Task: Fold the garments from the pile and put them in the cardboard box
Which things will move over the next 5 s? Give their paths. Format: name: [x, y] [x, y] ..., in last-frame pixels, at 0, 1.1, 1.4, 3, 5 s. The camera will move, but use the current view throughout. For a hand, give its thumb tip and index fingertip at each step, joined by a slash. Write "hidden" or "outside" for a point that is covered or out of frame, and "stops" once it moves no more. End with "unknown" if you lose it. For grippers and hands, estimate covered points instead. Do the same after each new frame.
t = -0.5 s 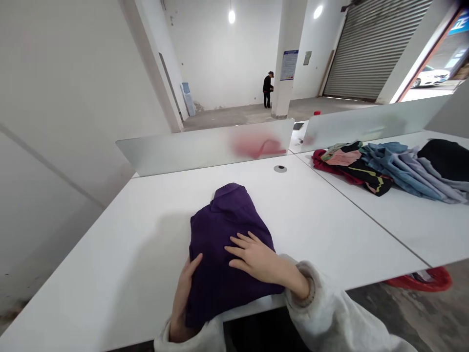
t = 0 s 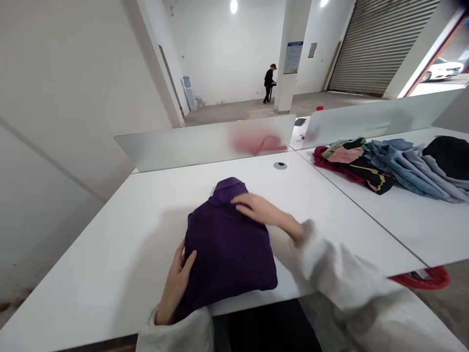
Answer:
purple shirt: [229, 246] [222, 249] [226, 247] outside outside
left hand: [195, 248]/[189, 237] [196, 242]/[185, 230] [213, 215]/[199, 215] unknown
right hand: [236, 210]/[228, 205] [252, 199]/[256, 185] unknown

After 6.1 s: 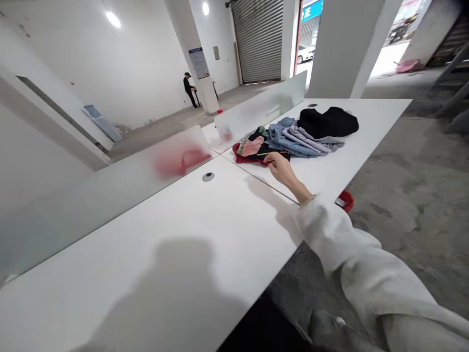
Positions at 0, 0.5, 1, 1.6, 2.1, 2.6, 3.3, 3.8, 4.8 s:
black floral shirt: [258, 148] [258, 147] [261, 146] [155, 237] [147, 265] [140, 290] [152, 285] [144, 286] [161, 275]
red plaid shirt: [242, 156] [242, 156] [242, 156] [242, 156] [242, 173] [210, 183] stops
right hand: [273, 164]/[265, 162] [275, 158]/[274, 151] [276, 146]/[275, 138] [112, 186]/[120, 166] [219, 178]/[220, 187] [142, 217]/[138, 198] [141, 190]/[151, 182] [123, 219]/[116, 208] [170, 192]/[167, 192]

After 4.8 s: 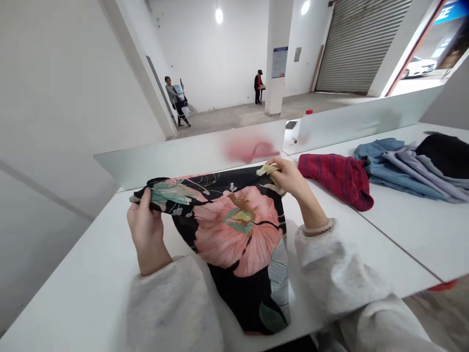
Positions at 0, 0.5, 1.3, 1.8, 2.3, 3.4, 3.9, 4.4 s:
black floral shirt: [236, 240] [246, 254] [243, 252] [214, 246] [205, 236] [227, 244] [198, 222] [228, 226]
right hand: [270, 171]/[266, 170] [244, 189]/[242, 180] [233, 189]/[224, 178] [250, 214]/[243, 210] [316, 153]/[303, 147] [270, 204]/[263, 203] [267, 168]/[259, 166] [273, 165]/[269, 157]

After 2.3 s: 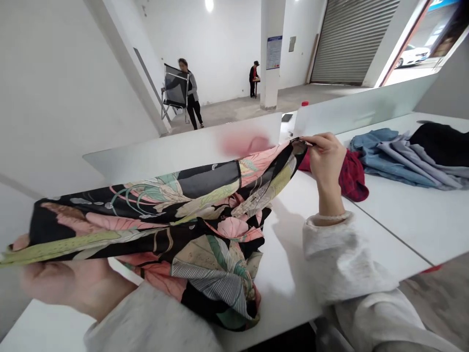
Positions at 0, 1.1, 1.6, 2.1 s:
black floral shirt: [202, 235] [226, 240] [195, 220] [226, 222]
left hand: [51, 229]/[68, 208] [209, 186]/[215, 188] [80, 200]/[94, 196] unknown
right hand: [312, 146]/[299, 140] [267, 199]/[260, 198] [263, 162]/[256, 160] [270, 159]/[265, 151]

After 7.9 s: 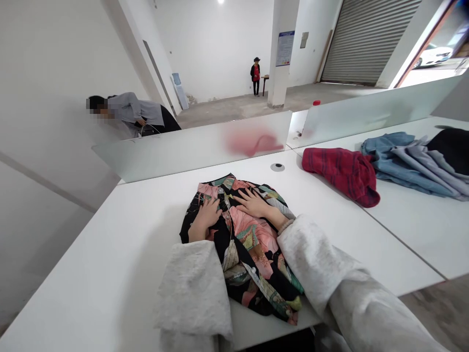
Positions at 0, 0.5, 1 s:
black floral shirt: [243, 242] [244, 231] [249, 227]
left hand: [221, 209]/[220, 199] [212, 251]/[211, 234] [214, 224]/[215, 226]
right hand: [237, 208]/[233, 196] [249, 195]/[249, 185] [247, 190]/[244, 183]

